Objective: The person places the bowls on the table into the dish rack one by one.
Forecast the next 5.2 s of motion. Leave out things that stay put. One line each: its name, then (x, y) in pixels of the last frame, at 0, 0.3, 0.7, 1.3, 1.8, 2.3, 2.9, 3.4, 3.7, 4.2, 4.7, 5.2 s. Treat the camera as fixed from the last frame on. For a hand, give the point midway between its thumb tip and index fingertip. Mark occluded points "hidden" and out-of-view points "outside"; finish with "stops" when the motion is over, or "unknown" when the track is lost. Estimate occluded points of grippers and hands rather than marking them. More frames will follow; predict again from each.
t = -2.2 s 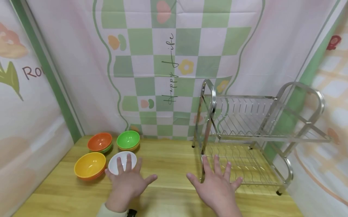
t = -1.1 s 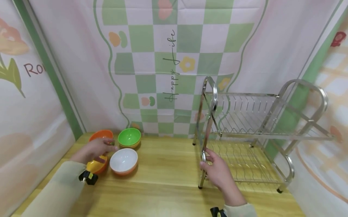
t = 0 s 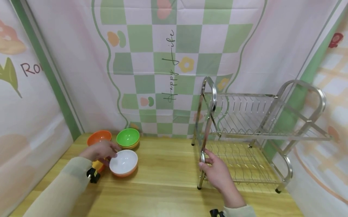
white bowl: (124, 162) (125, 163) (125, 163) (124, 161) (124, 156) (123, 156) (129, 160) (139, 170) (147, 174) (153, 179) (155, 180) (159, 182)
left hand: (126, 154) (125, 156) (124, 157) (123, 154) (123, 150) (123, 149) (129, 154) (138, 162) (145, 166) (151, 169) (153, 170) (157, 171)
right hand: (208, 155) (208, 155) (208, 155) (209, 155) (208, 155) (209, 155) (208, 155) (208, 155) (208, 155) (211, 156) (203, 166) (188, 175)

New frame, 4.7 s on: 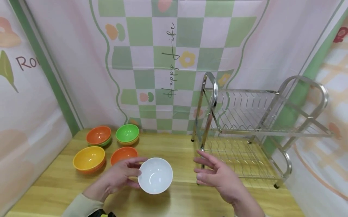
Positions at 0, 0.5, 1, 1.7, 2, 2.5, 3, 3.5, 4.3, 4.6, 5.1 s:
white bowl: (156, 175) (160, 177) (163, 178) (165, 177) (167, 177) (167, 177) (168, 177) (172, 176) (222, 161) (230, 157) (231, 153)
left hand: (153, 166) (157, 167) (160, 168) (162, 167) (163, 167) (164, 168) (165, 168) (169, 167) (196, 152) (207, 153) (210, 151)
right hand: (203, 162) (188, 171) (183, 174) (183, 175) (184, 175) (185, 175) (186, 175) (191, 173) (241, 160) (249, 158) (250, 153)

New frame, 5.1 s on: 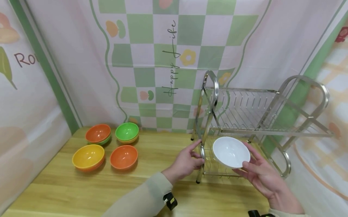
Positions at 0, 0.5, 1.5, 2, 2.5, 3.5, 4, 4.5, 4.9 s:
white bowl: (231, 152) (228, 145) (208, 143) (204, 142) (203, 142) (206, 142) stops
left hand: (210, 150) (207, 151) (202, 154) (203, 154) (203, 154) (202, 154) (203, 155) (197, 151) (173, 150)
right hand: (250, 152) (243, 142) (215, 134) (212, 141) (209, 137) (221, 137) (229, 141) (210, 149) (204, 151)

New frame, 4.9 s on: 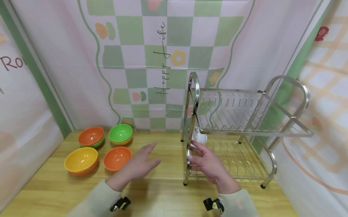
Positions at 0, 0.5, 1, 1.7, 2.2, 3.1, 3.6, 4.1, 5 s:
orange bowl: (117, 159) (117, 159) (117, 159) (122, 162) (123, 162) (134, 165) (145, 169) (150, 170) (156, 169)
left hand: (166, 149) (128, 142) (120, 147) (123, 156) (123, 159) (133, 162) (143, 164) (148, 166) (154, 164)

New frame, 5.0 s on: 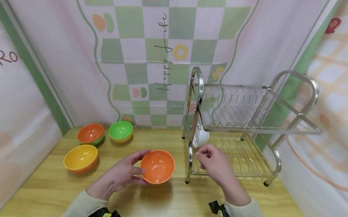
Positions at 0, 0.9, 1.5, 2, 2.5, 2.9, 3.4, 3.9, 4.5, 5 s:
orange bowl: (158, 167) (166, 168) (188, 172) (223, 156) (230, 143) (221, 139) (215, 138) stops
left hand: (156, 162) (164, 162) (173, 152) (190, 146) (198, 149) stops
right hand: (201, 154) (187, 162) (208, 163) (241, 149) (240, 137) (228, 132) (222, 134) (220, 131) (219, 131) (226, 126)

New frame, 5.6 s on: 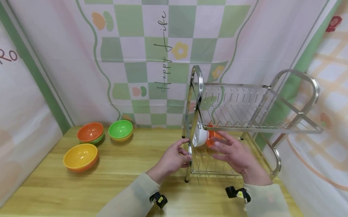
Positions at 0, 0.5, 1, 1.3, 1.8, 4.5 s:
left hand: (198, 148) (196, 148) (162, 150) (127, 145) (85, 144) (69, 149)
right hand: (222, 137) (200, 143) (196, 147) stops

